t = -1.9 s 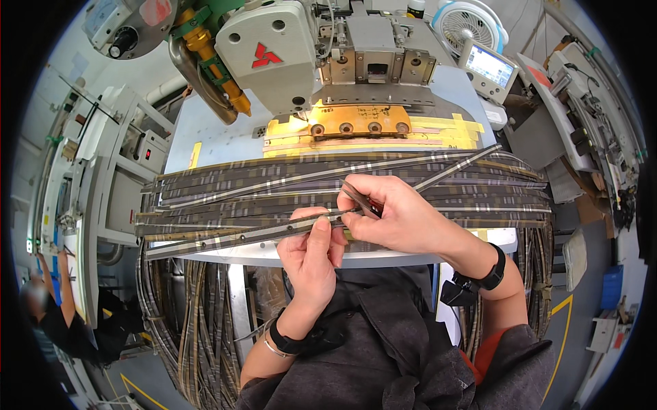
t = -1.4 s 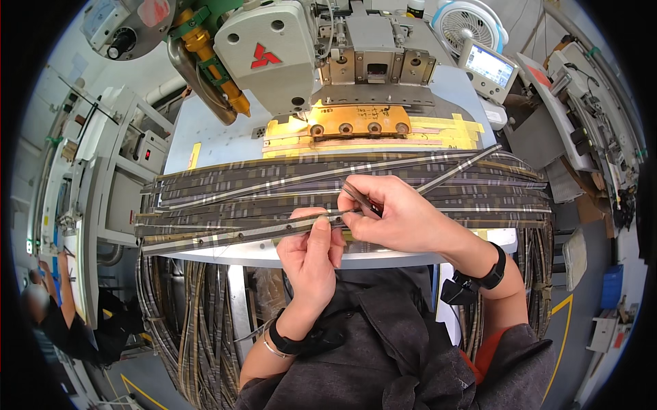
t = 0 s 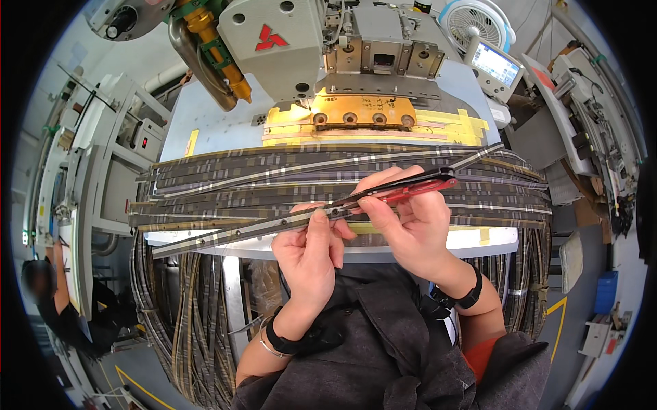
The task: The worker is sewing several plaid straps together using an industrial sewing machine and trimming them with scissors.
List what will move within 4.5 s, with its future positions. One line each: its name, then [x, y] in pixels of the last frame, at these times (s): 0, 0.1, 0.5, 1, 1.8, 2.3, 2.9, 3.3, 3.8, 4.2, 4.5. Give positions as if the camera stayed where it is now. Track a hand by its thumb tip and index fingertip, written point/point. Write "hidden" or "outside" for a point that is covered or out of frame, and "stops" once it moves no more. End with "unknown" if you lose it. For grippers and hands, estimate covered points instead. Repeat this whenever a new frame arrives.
left hand: [315, 209]/[332, 206] [315, 209]/[332, 206] [314, 208]/[335, 212] [310, 208]/[338, 223] [307, 207]/[347, 228] [310, 207]/[348, 229] [308, 206]/[346, 219] [308, 206]/[348, 226] [309, 209]/[346, 224] stops

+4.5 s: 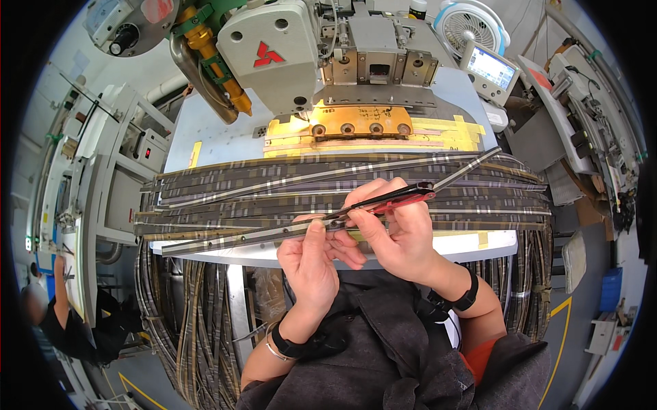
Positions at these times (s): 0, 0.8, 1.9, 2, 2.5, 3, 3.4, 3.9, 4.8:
red and black thread snips: [386, 200] [383, 203] [414, 186] [420, 195] [407, 188] [383, 182] [341, 214] [338, 207] [338, 210]
gray plaid strap with punched holes: [416, 196] [424, 194] [422, 186] [428, 187] [419, 191] [406, 202] [404, 198] [408, 198] [409, 205]
left hand: [310, 219]/[345, 229] [309, 218]/[346, 235] [303, 217]/[329, 221] [303, 216]/[327, 216] [298, 215]/[329, 227] [289, 217]/[326, 249] [283, 221]/[313, 239] [296, 227]/[297, 234] [299, 223]/[300, 226]
right hand: [355, 216]/[359, 208] [349, 218]/[356, 210] [387, 199]/[388, 178] [390, 202]/[386, 174] [395, 197]/[380, 152] [374, 198]/[366, 126] [322, 227]/[325, 212] [312, 222]/[323, 217] [316, 223]/[328, 218]

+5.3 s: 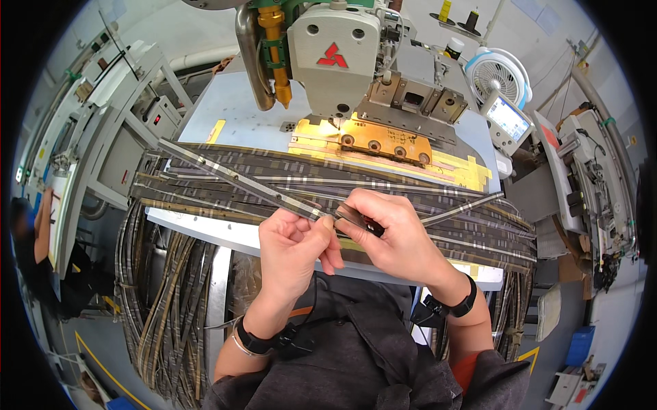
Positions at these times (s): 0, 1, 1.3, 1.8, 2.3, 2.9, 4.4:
red and black thread snips: [359, 218] [364, 213] [364, 214] [349, 227] [337, 239] [335, 246] [342, 230]
gray plaid strap with punched holes: [427, 222] [432, 226] [432, 227] [411, 228] [391, 233] [379, 233] [390, 230]
left hand: [329, 218]/[331, 218] [328, 216]/[329, 218] [328, 215]/[327, 221] [306, 233]/[322, 248] [299, 266]/[296, 260] [308, 281]/[311, 259] [311, 267]/[312, 254]
right hand: [345, 227]/[351, 218] [343, 222]/[354, 217] [344, 226]/[352, 219] [338, 239]/[340, 221] [329, 244]/[328, 223] [342, 226]/[318, 217] [326, 245]/[330, 242]

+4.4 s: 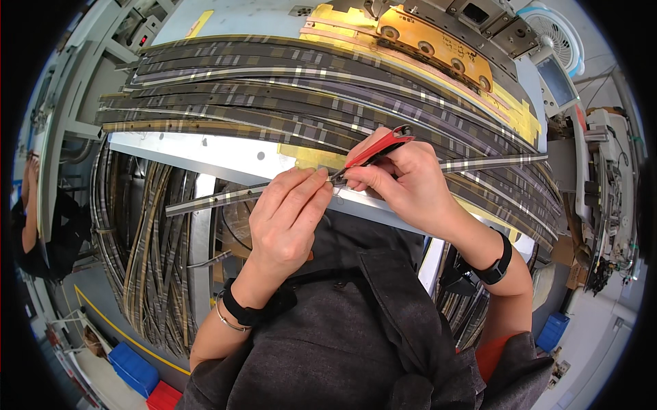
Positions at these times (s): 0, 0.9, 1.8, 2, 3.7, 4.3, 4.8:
red and black thread snips: [372, 154] [366, 164] [372, 154] [373, 153] [374, 154] [451, 162] [421, 163]
gray plaid strap with punched holes: [441, 166] [440, 163] [443, 163] [443, 163] [443, 164] [443, 172] [509, 155]
right hand: [346, 173]/[351, 169] [347, 177]/[353, 167] [353, 169]/[356, 168] [353, 170]/[356, 168] [353, 172]/[357, 167] [409, 159]/[399, 127] [380, 160]/[396, 121]

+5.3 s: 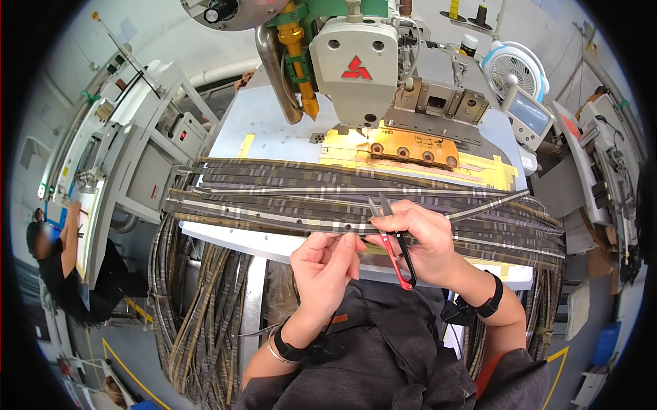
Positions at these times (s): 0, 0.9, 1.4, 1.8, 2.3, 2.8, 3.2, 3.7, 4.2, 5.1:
red and black thread snips: [393, 242] [394, 248] [390, 249] [389, 248] [566, 243] [549, 233] [551, 245] stops
gray plaid strap with punched holes: [450, 217] [450, 222] [450, 224] [448, 224] [371, 237] [364, 228] [358, 212] [355, 230] stops
left hand: [350, 236]/[357, 237] [349, 232]/[349, 245] [334, 221]/[349, 241] [313, 216]/[343, 237] [220, 228]/[228, 231] [239, 207]/[249, 206] [212, 209]/[227, 206] [210, 224]/[223, 214] [227, 225]/[233, 210] [239, 230]/[245, 212]
right hand: [371, 242]/[377, 222] [372, 245]/[376, 229] [369, 245]/[375, 227] [371, 246]/[376, 228] [541, 231]/[554, 222] [540, 215]/[544, 222] [536, 232]/[547, 229] [550, 231]/[551, 226] stops

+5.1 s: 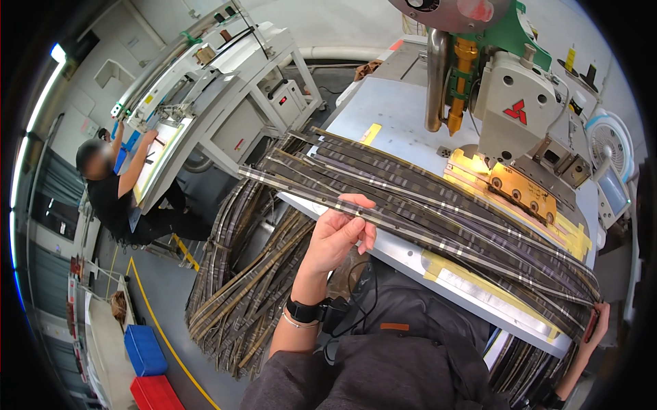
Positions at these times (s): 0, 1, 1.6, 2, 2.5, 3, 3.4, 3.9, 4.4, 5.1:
red and black thread snips: [591, 324] [595, 326] [592, 325] [591, 324] [607, 310] hidden hidden hidden hidden hidden
gray plaid strap with punched holes: [436, 244] [441, 241] [439, 240] [441, 240] [444, 249] [451, 253] stops
gray plaid strap with white stripe: [454, 215] [454, 215] [454, 215] [454, 215] [454, 215] [454, 215] [467, 215] [474, 209] [477, 206] [483, 201]
left hand: [359, 217]/[369, 201] [354, 196]/[356, 210] [367, 196]/[364, 212] [371, 193]/[369, 212] [357, 202]/[346, 216] [404, 202]/[414, 189] [398, 194]/[404, 185] [404, 175]/[399, 171] [456, 203]/[454, 189] [479, 220]/[471, 179]
right hand: [594, 312]/[598, 307] [594, 310]/[595, 312] [591, 309]/[592, 309] [590, 309]/[591, 309] [598, 303]/[611, 274] [559, 265]/[570, 219] [494, 232]/[495, 221] [552, 250]/[557, 236] [565, 252]/[572, 244] [568, 246]/[574, 239]

